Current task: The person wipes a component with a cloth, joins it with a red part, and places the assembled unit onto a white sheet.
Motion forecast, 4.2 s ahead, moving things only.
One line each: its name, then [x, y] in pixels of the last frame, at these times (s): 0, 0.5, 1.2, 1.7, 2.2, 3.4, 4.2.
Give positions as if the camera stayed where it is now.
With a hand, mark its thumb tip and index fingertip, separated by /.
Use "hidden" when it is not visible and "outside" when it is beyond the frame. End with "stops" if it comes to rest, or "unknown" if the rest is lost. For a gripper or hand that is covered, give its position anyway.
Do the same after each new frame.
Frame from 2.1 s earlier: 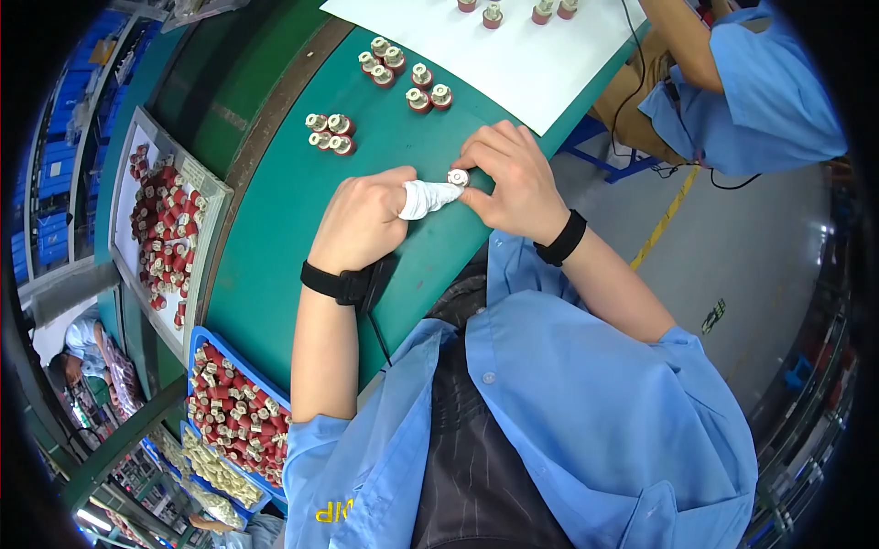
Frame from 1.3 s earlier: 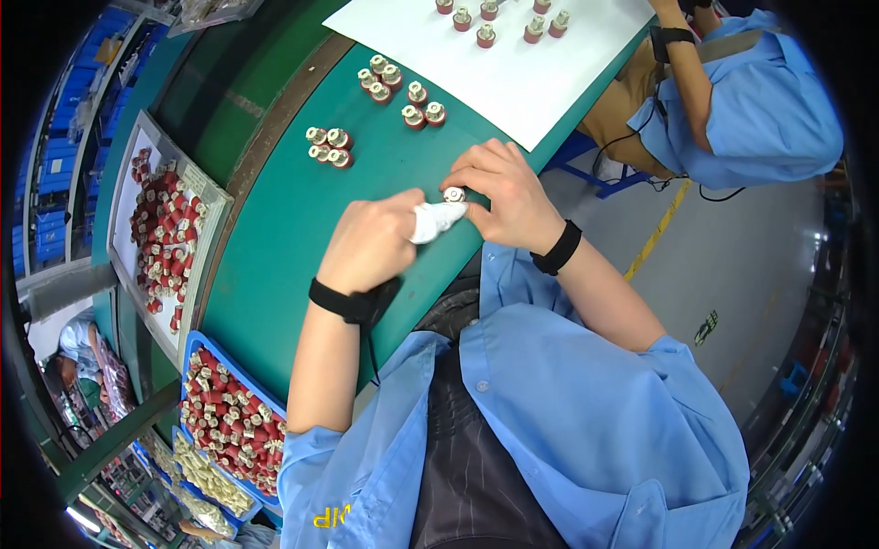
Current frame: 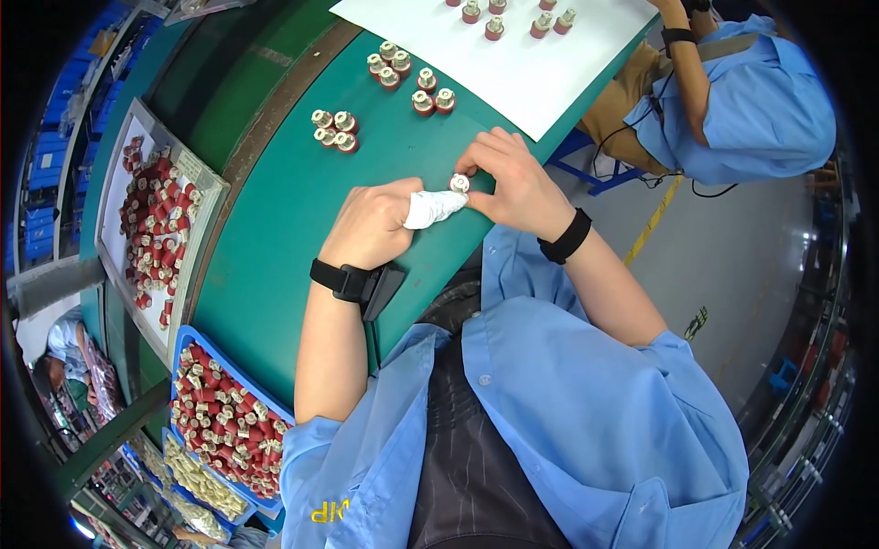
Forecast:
white cloth: [433, 207] [415, 191] [417, 206] [421, 200] [420, 194] [396, 241] [375, 212]
red and cream component: [459, 184] [458, 184] [476, 160] [481, 77] [461, 84] [447, 86] [447, 86]
left hand: [410, 211]/[416, 214] [391, 199]/[399, 200] [405, 216]/[413, 217] [411, 209]/[415, 215] [420, 208]/[425, 208] [399, 250]/[402, 244] [379, 231]/[388, 220]
right hand: [471, 193]/[462, 176] [466, 199]/[458, 182] [476, 176]/[466, 155] [476, 90]/[474, 66] [476, 87]/[454, 68] [493, 179]/[481, 175] [516, 122]/[507, 113]

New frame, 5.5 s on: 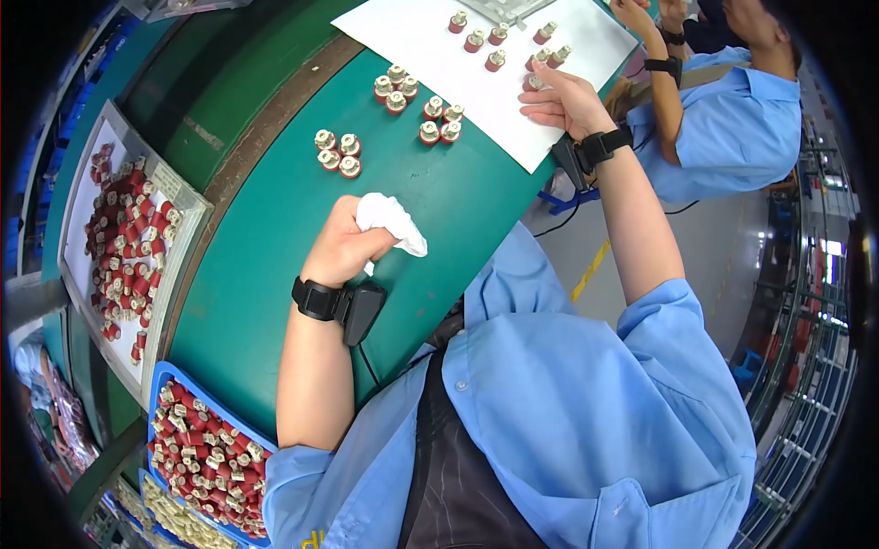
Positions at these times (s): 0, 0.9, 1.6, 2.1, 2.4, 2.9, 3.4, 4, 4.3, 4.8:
white cloth: [390, 222] [403, 228] [411, 231] [432, 233] [446, 247] [430, 225] [423, 226] [421, 219] stops
red and cream component: [536, 81] [450, 222] [452, 223] [457, 224] [460, 230] [452, 214] [452, 221] [487, 133] [470, 128] [467, 129]
left hand: [394, 236]/[401, 237] [388, 237]/[407, 231] [387, 228]/[391, 228] [407, 237]/[414, 238] [413, 253]/[419, 255] [403, 231]/[412, 231] [398, 233]/[408, 232] [409, 235]/[435, 228] [409, 227]/[425, 228] [411, 231]/[419, 235]
right hand: [534, 62]/[529, 79] [441, 214]/[439, 221] [445, 208]/[441, 218] [448, 213]/[444, 222] [444, 218]/[456, 228] [445, 207]/[455, 215] [445, 213]/[443, 214] [490, 115]/[482, 127] [470, 105]/[470, 121] [549, 53]/[540, 81]

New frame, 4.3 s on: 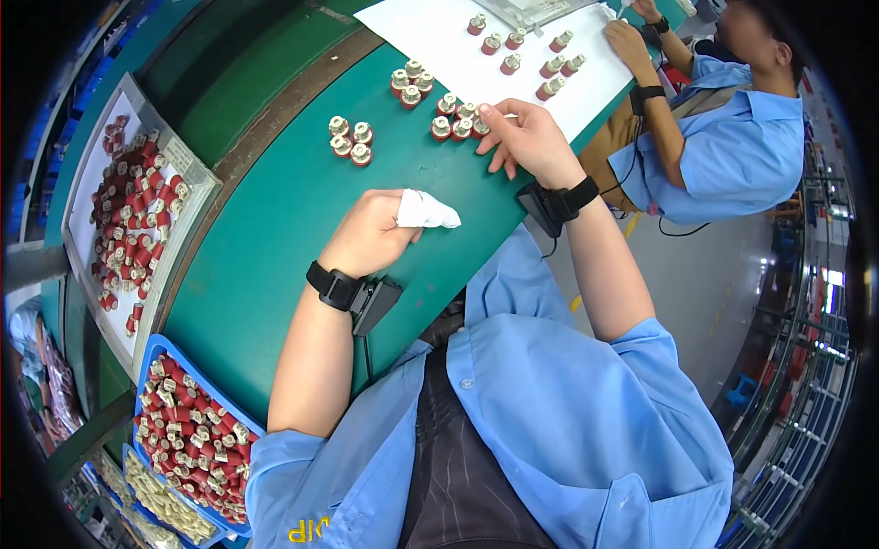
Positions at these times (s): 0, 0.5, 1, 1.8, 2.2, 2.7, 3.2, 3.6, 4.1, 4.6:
white cloth: [426, 210] [424, 211] [427, 208] [422, 208] [381, 201] [382, 272] [381, 272] [424, 279] [422, 269] [417, 276]
red and cream component: [549, 88] [549, 88] [543, 87] [522, 146] [470, 199] [459, 206] [464, 208] [457, 216] [457, 222] [462, 222]
left hand: [413, 219]/[430, 221] [415, 223]/[423, 228] [412, 223]/[444, 215] [408, 219]/[425, 222] [386, 213]/[404, 210] [413, 272]/[404, 274] [409, 268]/[403, 262] [432, 283]/[440, 258] [428, 271]/[423, 249] [434, 280]/[415, 266]
right hand: [482, 104]/[481, 121] [563, 59]/[553, 88] [555, 65]/[543, 88] [532, 115]/[520, 138] [452, 187]/[449, 203] [445, 197]/[445, 208] [461, 224]/[460, 195] [460, 219]/[465, 209] [462, 225]/[466, 212] [460, 231]/[470, 207]

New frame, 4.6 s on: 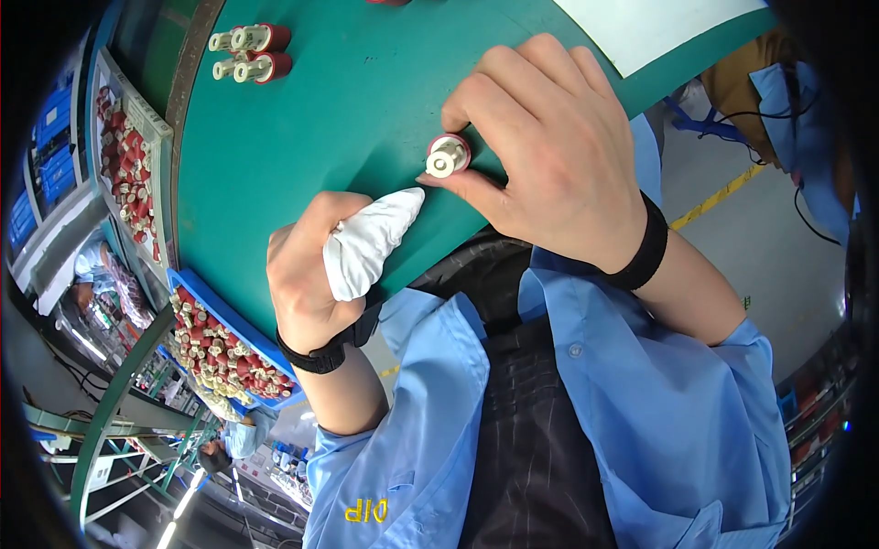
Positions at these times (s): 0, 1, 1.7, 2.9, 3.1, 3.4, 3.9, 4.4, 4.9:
white cloth: [368, 242] [352, 173] [409, 201] [391, 143] [393, 138] [399, 137] [405, 138] [407, 146] [413, 144]
red and cream component: [446, 155] [463, 176] [464, 174] outside outside outside stops
left hand: [388, 253]/[376, 219] [380, 197]/[372, 191] [382, 204]/[405, 175] [379, 162]/[392, 162] [380, 158]/[393, 159] [384, 160]/[401, 154] [396, 159]/[425, 145] [401, 160]/[444, 151] [403, 157]/[442, 146]
right hand: [458, 162]/[463, 128] [488, 188]/[472, 166] [486, 189]/[473, 159] [534, 12]/outside [524, 16]/outside outside unknown

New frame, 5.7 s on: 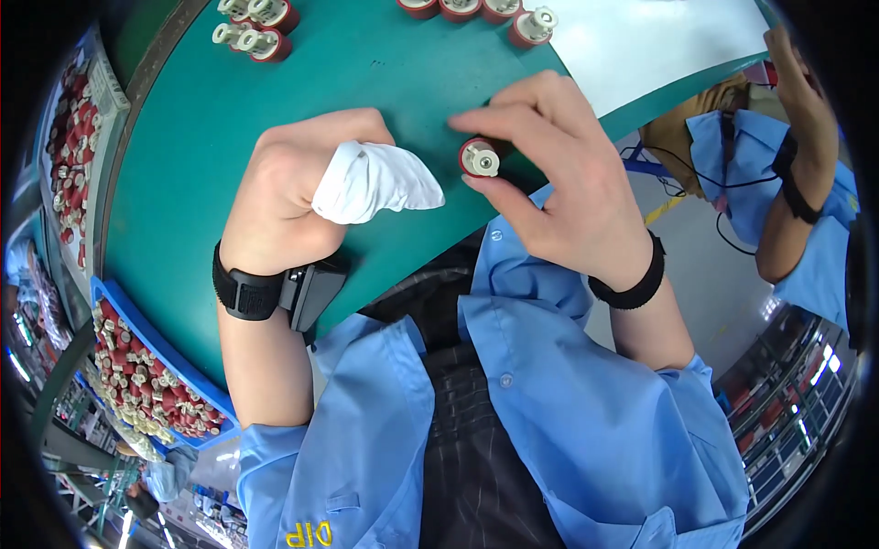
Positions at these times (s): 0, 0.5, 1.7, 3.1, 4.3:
white cloth: [374, 181] [403, 187] [354, 148] [386, 218] [377, 204]
red and cream component: [479, 158] [477, 163] [475, 161] [463, 164] [464, 155]
left hand: [367, 197]/[395, 188] [380, 195]/[394, 178] [355, 173]/[395, 143] [397, 240]/[392, 193] [372, 195]/[397, 175]
right hand: [490, 172]/[476, 133] [491, 171]/[477, 139] [483, 171]/[470, 144] [470, 173]/[478, 148] [462, 168]/[466, 149]

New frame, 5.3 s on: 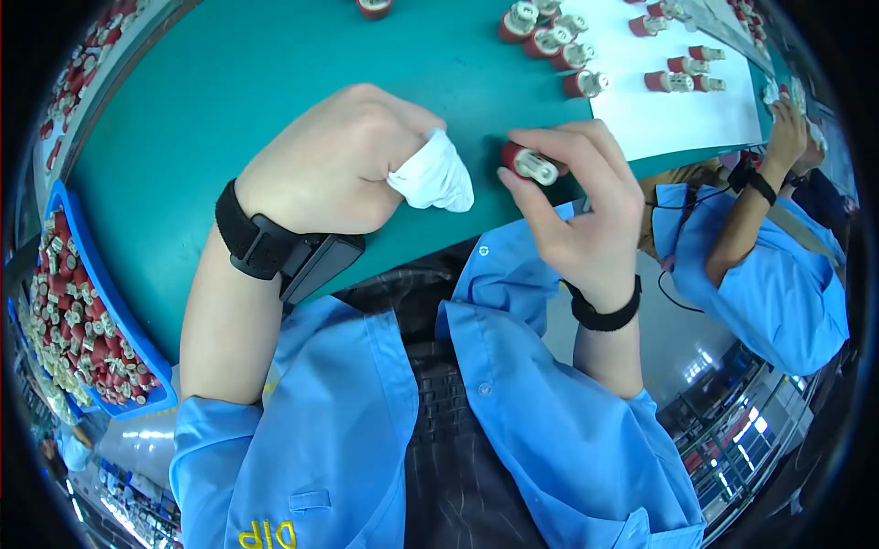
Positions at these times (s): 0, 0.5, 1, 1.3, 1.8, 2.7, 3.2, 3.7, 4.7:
white cloth: [434, 174] [444, 174] [426, 168] [421, 164] [427, 164] [410, 149] [395, 150] [379, 161] [372, 150]
red and cream component: [529, 163] [535, 75] stops
red and cream component: [666, 82] [666, 82] [666, 82] [666, 82] [666, 82] [572, 66] [483, 166] [478, 169] [472, 163]
left hand: [402, 182]/[438, 189] [402, 178]/[445, 187] [403, 177]/[434, 182] [387, 183]/[418, 184] [399, 181]/[421, 185] [389, 166]/[412, 169] [380, 169]/[405, 173] [355, 172]/[388, 176] [346, 162]/[398, 170]
right hand: [517, 173]/[525, 141] [549, 92]/[547, 55] [708, 97]/[706, 97] [696, 77]/[669, 81] [687, 69]/[652, 75] [562, 77]/[559, 56] [477, 195]/[486, 152] [470, 184]/[489, 159] [468, 178]/[485, 155]

